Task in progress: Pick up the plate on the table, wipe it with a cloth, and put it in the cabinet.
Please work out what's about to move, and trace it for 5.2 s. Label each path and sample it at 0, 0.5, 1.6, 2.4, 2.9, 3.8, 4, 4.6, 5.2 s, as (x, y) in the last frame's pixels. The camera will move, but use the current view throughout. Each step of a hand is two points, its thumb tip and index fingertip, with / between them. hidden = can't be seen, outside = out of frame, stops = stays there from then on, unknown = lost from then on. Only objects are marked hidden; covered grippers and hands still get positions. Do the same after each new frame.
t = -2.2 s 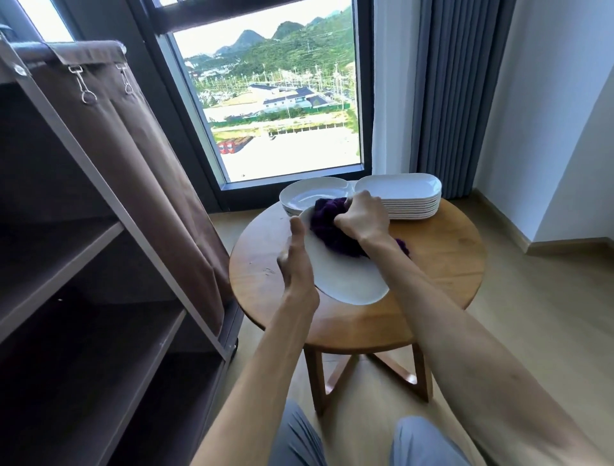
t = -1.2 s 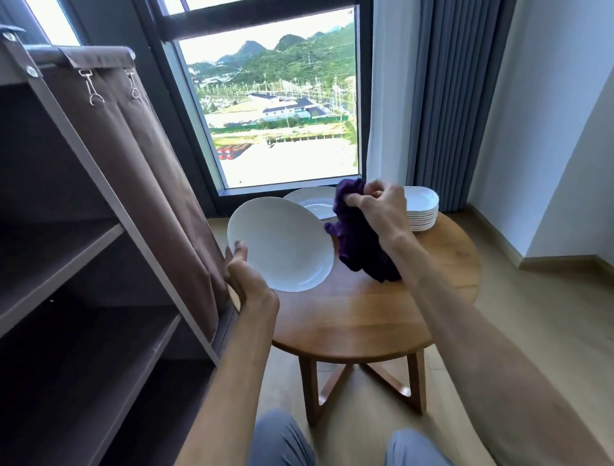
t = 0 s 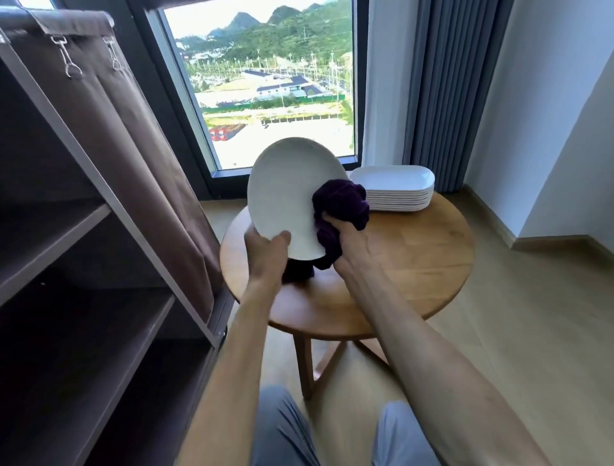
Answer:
round white plate: (298, 198) (317, 181) (309, 208) (308, 198) (307, 200) (312, 209) (305, 237) (318, 224) (329, 215)
purple cloth: (338, 211) (352, 206) (358, 205) (358, 210) (354, 211) (353, 224) (353, 214) (366, 213) (374, 215)
left hand: (289, 239)/(283, 221) (298, 232)/(287, 210) (277, 230)/(282, 213) (318, 246)/(292, 226) (290, 223)/(274, 198) (296, 257)/(294, 233) (268, 240)/(276, 235) (286, 245)/(294, 227) (296, 241)/(297, 211)
right hand: (317, 220)/(324, 216) (326, 213)/(329, 212) (334, 210)/(343, 205) (330, 215)/(342, 214) (330, 215)/(338, 210) (324, 232)/(336, 227) (332, 222)/(343, 210) (339, 222)/(352, 212) (348, 217)/(360, 214)

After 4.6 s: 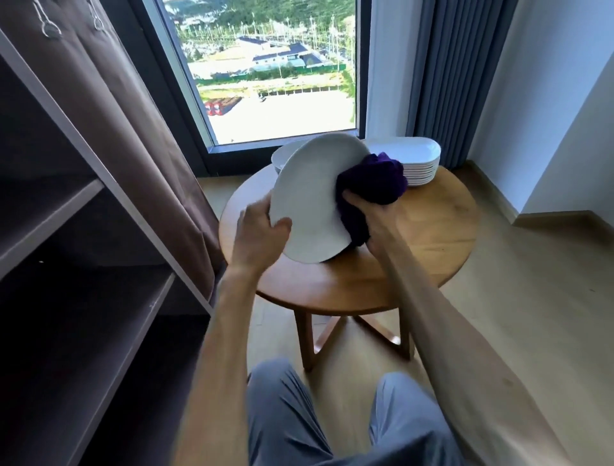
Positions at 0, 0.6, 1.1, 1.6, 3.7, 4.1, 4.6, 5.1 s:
round white plate: (319, 198) (330, 189) (333, 196) (327, 206) (328, 207) (324, 186) (293, 164) (231, 164)
purple cloth: (369, 186) (378, 189) (404, 173) (392, 130) (397, 159) (383, 186) (360, 215) (360, 215)
left hand: (286, 220)/(295, 201) (297, 216)/(298, 184) (304, 227)/(296, 208) (290, 175)/(322, 179) (296, 175)/(306, 176) (328, 184)/(329, 186) (317, 189)/(309, 192) (250, 197)/(174, 152)
right hand: (341, 196)/(354, 186) (350, 191)/(363, 188) (388, 163)/(375, 163) (361, 128)/(359, 128) (370, 161)/(366, 160) (353, 179)/(355, 185) (351, 130)/(361, 148) (279, 170)/(279, 152)

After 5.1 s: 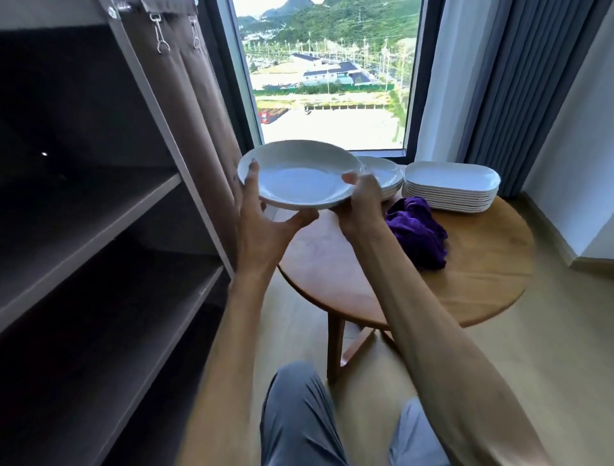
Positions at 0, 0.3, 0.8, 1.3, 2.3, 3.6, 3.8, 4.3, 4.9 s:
round white plate: (301, 174) (193, 165) outside outside outside hidden hidden hidden hidden
purple cloth: (416, 232) (416, 232) hidden hidden hidden (428, 242) (430, 234) stops
round white plate: (378, 173) (378, 173) (378, 173) (378, 173) (378, 173) (378, 173) (378, 173) (367, 170) (352, 163)
left hand: (317, 206)/(256, 159) (218, 202)/(103, 159) outside unknown
right hand: (342, 184)/(343, 167) (251, 141)/(250, 143) outside outside outside (410, 242)/(441, 221) (408, 230)/(432, 216) (412, 226)/(434, 211) (420, 212)/(430, 212)

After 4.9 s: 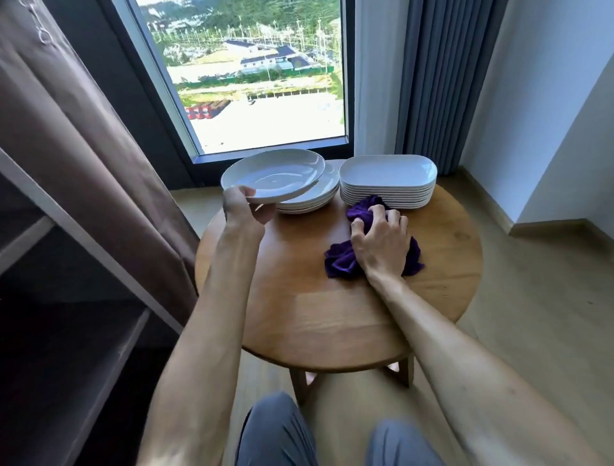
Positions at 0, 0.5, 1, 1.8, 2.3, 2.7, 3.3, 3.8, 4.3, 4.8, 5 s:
purple cloth: (370, 244) (342, 226) (324, 262) (321, 244) (343, 241) (328, 248) (306, 202) (307, 222) (320, 282) (310, 244) (323, 272)
round white plate: (273, 175) (275, 238) (274, 245) (280, 204) (294, 230) (284, 214) (302, 258) (299, 251) (282, 228) (276, 251) (253, 244)
left hand: (254, 195)/(259, 187) (256, 258)/(262, 244) (265, 271)/(277, 258) (254, 241)/(248, 204) (260, 271)/(266, 239) (284, 274)/(267, 222) (278, 218)/(275, 188) (261, 218)/(259, 195) (256, 215)/(241, 204) (259, 235)/(232, 206) (226, 230)/(204, 212)
right hand: (361, 220)/(372, 216) (341, 174)/(335, 192) (300, 252)/(353, 224) (316, 220)/(325, 216) (340, 233)/(338, 220) (327, 244)/(323, 231) (282, 195)/(292, 160) (292, 184)/(299, 173) (300, 249)/(300, 257) (305, 200)/(304, 204) (310, 239)/(310, 235)

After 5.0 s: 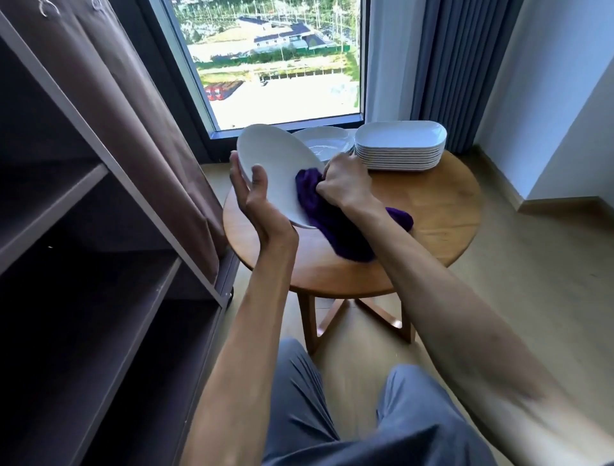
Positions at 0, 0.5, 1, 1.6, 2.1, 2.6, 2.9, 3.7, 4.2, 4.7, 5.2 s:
purple cloth: (338, 216) (310, 194) (328, 206) (343, 219) (333, 188) (366, 201) (330, 200) (360, 183) (367, 169) (373, 183) (381, 166)
round white plate: (283, 176) (306, 187) (282, 157) (283, 154) (306, 172) (284, 190) (276, 174) (314, 164) (334, 184) (326, 177) (332, 186)
left hand: (261, 165)/(240, 154) (291, 166)/(275, 151) (267, 149)/(248, 138) (272, 142)/(244, 127) (293, 163)/(270, 138) (252, 181)/(239, 175) (249, 181)/(248, 173) (328, 213)/(330, 188) (343, 201)/(332, 198) (322, 187)/(316, 163) (301, 160)/(303, 160)
right hand: (328, 185)/(327, 184) (290, 155)/(287, 153) (291, 174)/(285, 165) (311, 175)/(315, 178) (308, 127)/(319, 130) (338, 124)/(345, 119) (313, 179)/(339, 162) (354, 168)/(350, 165) (370, 104)/(350, 131) (374, 146)/(358, 157) (371, 124)/(370, 143)

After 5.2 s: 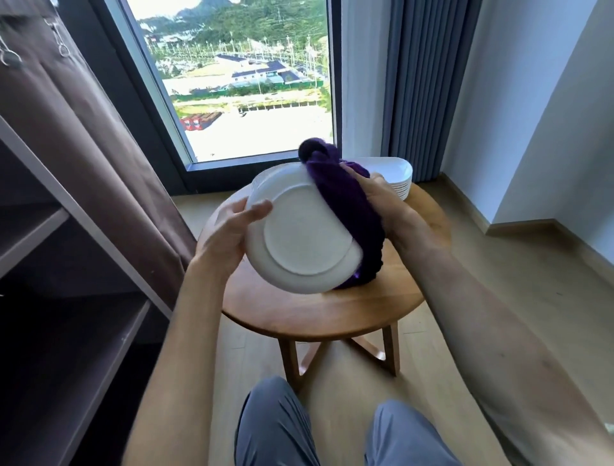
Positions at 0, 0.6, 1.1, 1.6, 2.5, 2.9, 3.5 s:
purple cloth: (351, 207) (358, 223) (354, 215) (323, 217) (326, 225) (309, 224) (335, 260)
round white plate: (304, 228) (307, 206) (303, 224) (291, 215) (314, 242) (311, 236) (279, 211)
left hand: (271, 205)/(274, 202) (284, 214)/(280, 211) (285, 208)/(278, 204) (262, 209)/(296, 220) (316, 247)/(320, 218) (299, 227)/(312, 206) (289, 217)/(287, 200)
right hand: (339, 168)/(340, 184) (356, 206)/(348, 202) (350, 171)/(344, 180) (309, 207)/(318, 207) (332, 201)/(333, 188) (288, 192)/(296, 187) (292, 231)/(293, 226)

